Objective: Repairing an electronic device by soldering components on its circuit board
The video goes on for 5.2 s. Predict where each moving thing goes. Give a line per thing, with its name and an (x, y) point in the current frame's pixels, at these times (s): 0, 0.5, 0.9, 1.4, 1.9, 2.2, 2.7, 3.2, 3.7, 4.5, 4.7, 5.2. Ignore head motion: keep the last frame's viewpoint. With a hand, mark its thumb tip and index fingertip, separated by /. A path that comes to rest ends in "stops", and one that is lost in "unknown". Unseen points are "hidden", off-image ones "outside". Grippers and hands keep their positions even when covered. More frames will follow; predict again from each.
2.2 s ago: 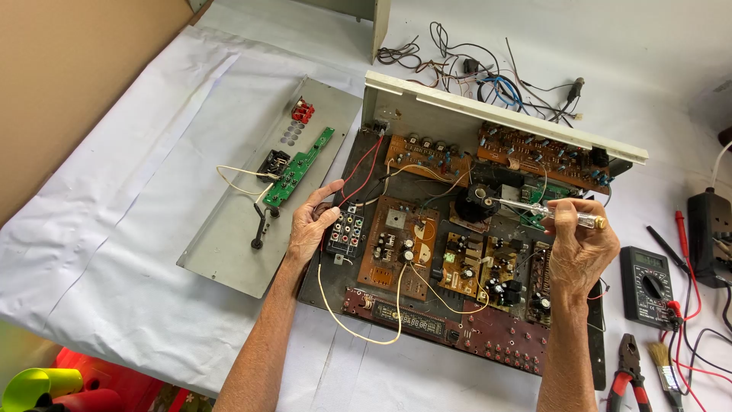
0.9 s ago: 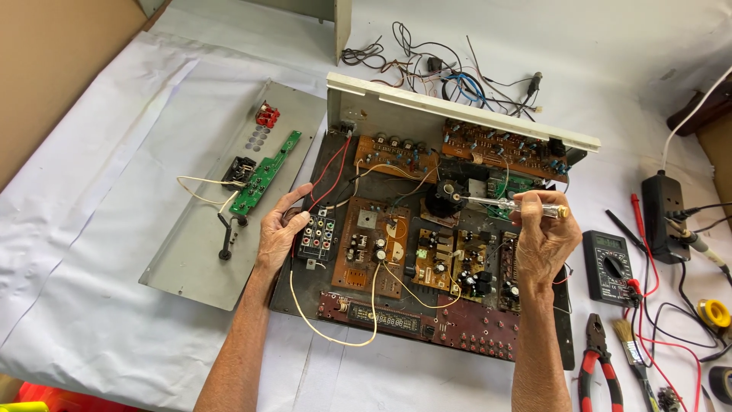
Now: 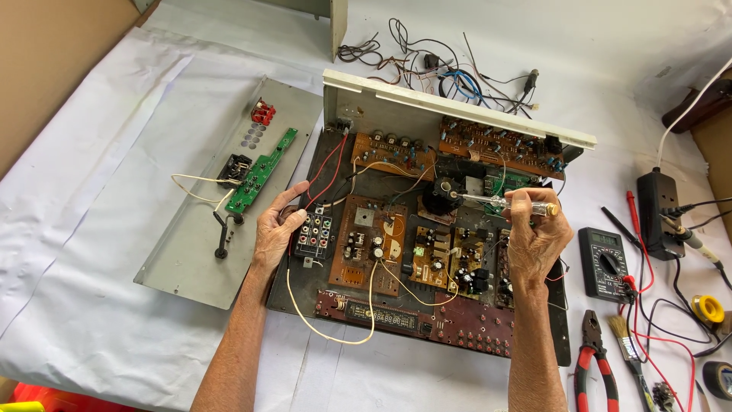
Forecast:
clear-handled tester screwdriver: (507, 203) (504, 204) (507, 204) (506, 204) (505, 203) (499, 210) (443, 229) (432, 227) (428, 222) (425, 220) (430, 221) (501, 206)
right hand: (521, 189)/(511, 196) (516, 190)/(508, 198) (519, 191)/(510, 197) (520, 189)/(511, 196) (515, 191)/(508, 198) (522, 196)/(505, 205) (443, 222)/(439, 223) (430, 224)/(429, 222) (429, 223)/(426, 221) (427, 224)/(423, 220) (432, 222)/(428, 218) (516, 206)/(514, 200)

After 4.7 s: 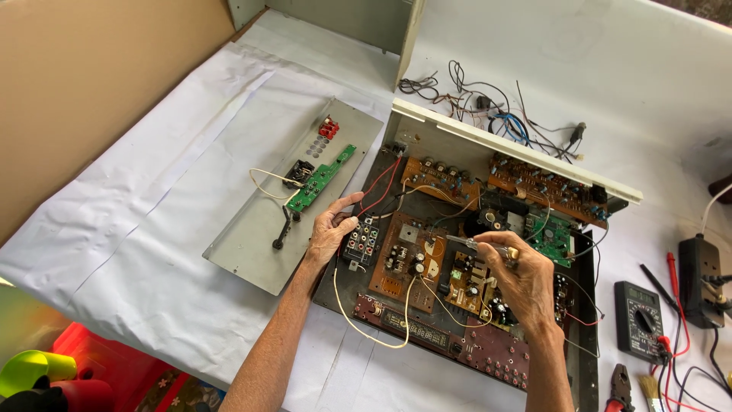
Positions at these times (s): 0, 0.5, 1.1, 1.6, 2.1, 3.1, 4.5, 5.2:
clear-handled tester screwdriver: (478, 245) (551, 241) (552, 241) (545, 240) (550, 241) (551, 243) (524, 239) (558, 241)
right hand: (480, 246)/(476, 242) (566, 242)/(564, 237) (568, 238)/(563, 238) (556, 233)/(552, 236) (563, 232)/(556, 236) (564, 233)/(557, 236) (529, 233)/(525, 232) (572, 234)/(564, 236)

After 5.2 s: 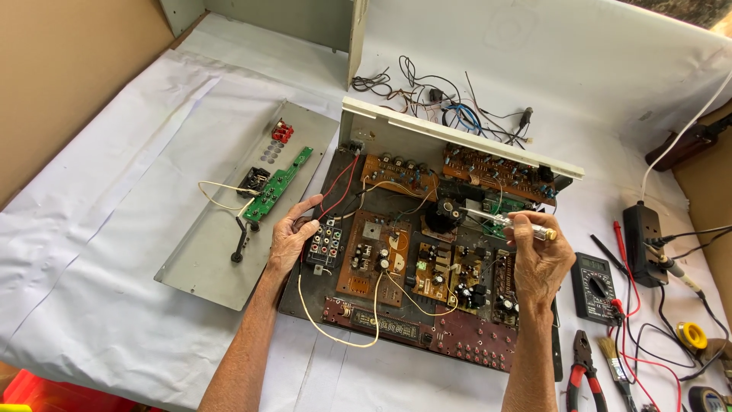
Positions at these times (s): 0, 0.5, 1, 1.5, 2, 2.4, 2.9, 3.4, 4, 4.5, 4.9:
clear-handled tester screwdriver: (509, 222) (534, 229) (558, 232) (595, 226) (647, 214) (672, 200) (651, 232) (644, 216) (668, 252) (558, 230) (527, 228)
left hand: (316, 222)/(316, 197) (315, 226)/(313, 200) (312, 226)/(312, 201) (316, 224)/(317, 197) (353, 294)/(372, 272) outside outside outside outside (305, 223)/(317, 204) (313, 215)/(320, 190)
right hand: (520, 214)/(514, 217) (544, 216)/(542, 225) (568, 219)/(563, 231) (634, 229)/(611, 228) (675, 222)/(658, 212) (691, 213)/(684, 208) (675, 238)/(661, 240) (659, 231)/(656, 229) (714, 265)/(691, 261) (584, 226)/(578, 229) (551, 222)/(542, 225)

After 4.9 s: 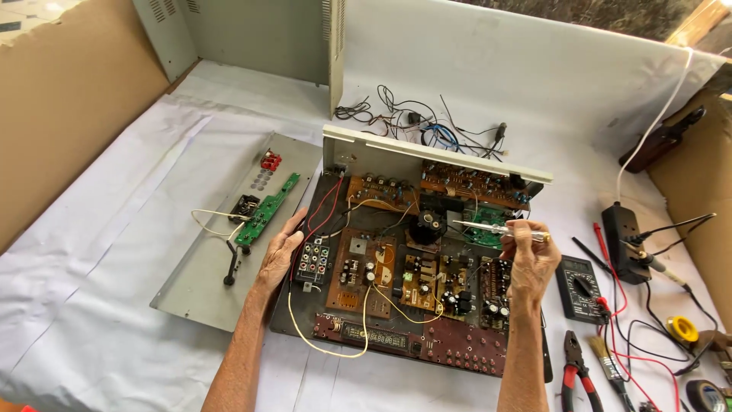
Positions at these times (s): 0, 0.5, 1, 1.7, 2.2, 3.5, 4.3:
clear-handled tester screwdriver: (501, 230) (483, 230) (480, 231) (482, 230) (473, 227) (483, 228) (475, 221)
right hand: (521, 223)/(514, 226) (502, 221)/(492, 226) (499, 223)/(490, 227) (500, 222)/(491, 226) (489, 220)/(482, 223) (496, 219)/(490, 224) (489, 212)/(481, 217)

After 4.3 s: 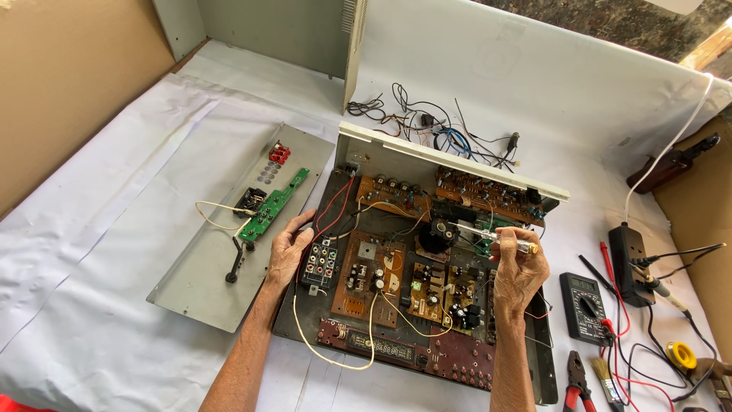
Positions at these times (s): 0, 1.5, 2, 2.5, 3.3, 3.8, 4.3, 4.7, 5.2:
clear-handled tester screwdriver: (493, 236) (489, 237) (477, 238) (477, 239) (545, 274) (564, 280) (571, 289) (585, 304) (575, 302)
right hand: (509, 228)/(500, 232) (505, 226)/(495, 232) (490, 227)/(482, 233) (493, 227)/(483, 232) (562, 261)/(551, 268) (579, 273)/(568, 277) (587, 282)/(577, 285) (611, 295)/(596, 302) (596, 292)/(583, 298)

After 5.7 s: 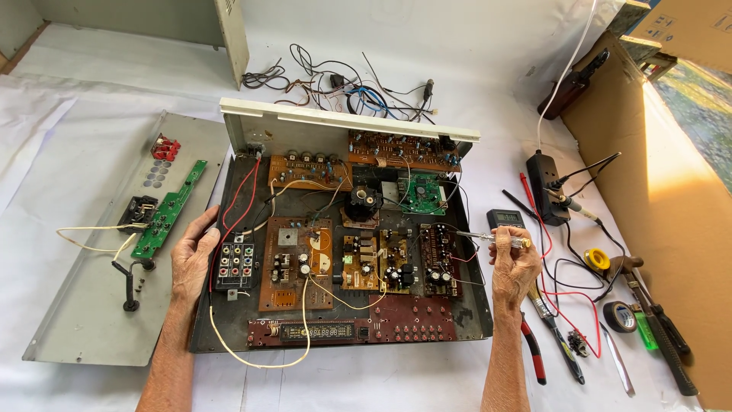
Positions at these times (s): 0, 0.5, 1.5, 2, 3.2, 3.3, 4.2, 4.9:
clear-handled tester screwdriver: (491, 237) (487, 237) (485, 235) (484, 236) (492, 238) (493, 238) (500, 237) (508, 238)
right hand: (501, 226)/(495, 232) (497, 226)/(493, 231) (493, 228)/(484, 234) (491, 228)/(483, 235) (507, 226)/(499, 231) (506, 226)/(498, 232) (521, 229)/(510, 235) (525, 230)/(516, 236)

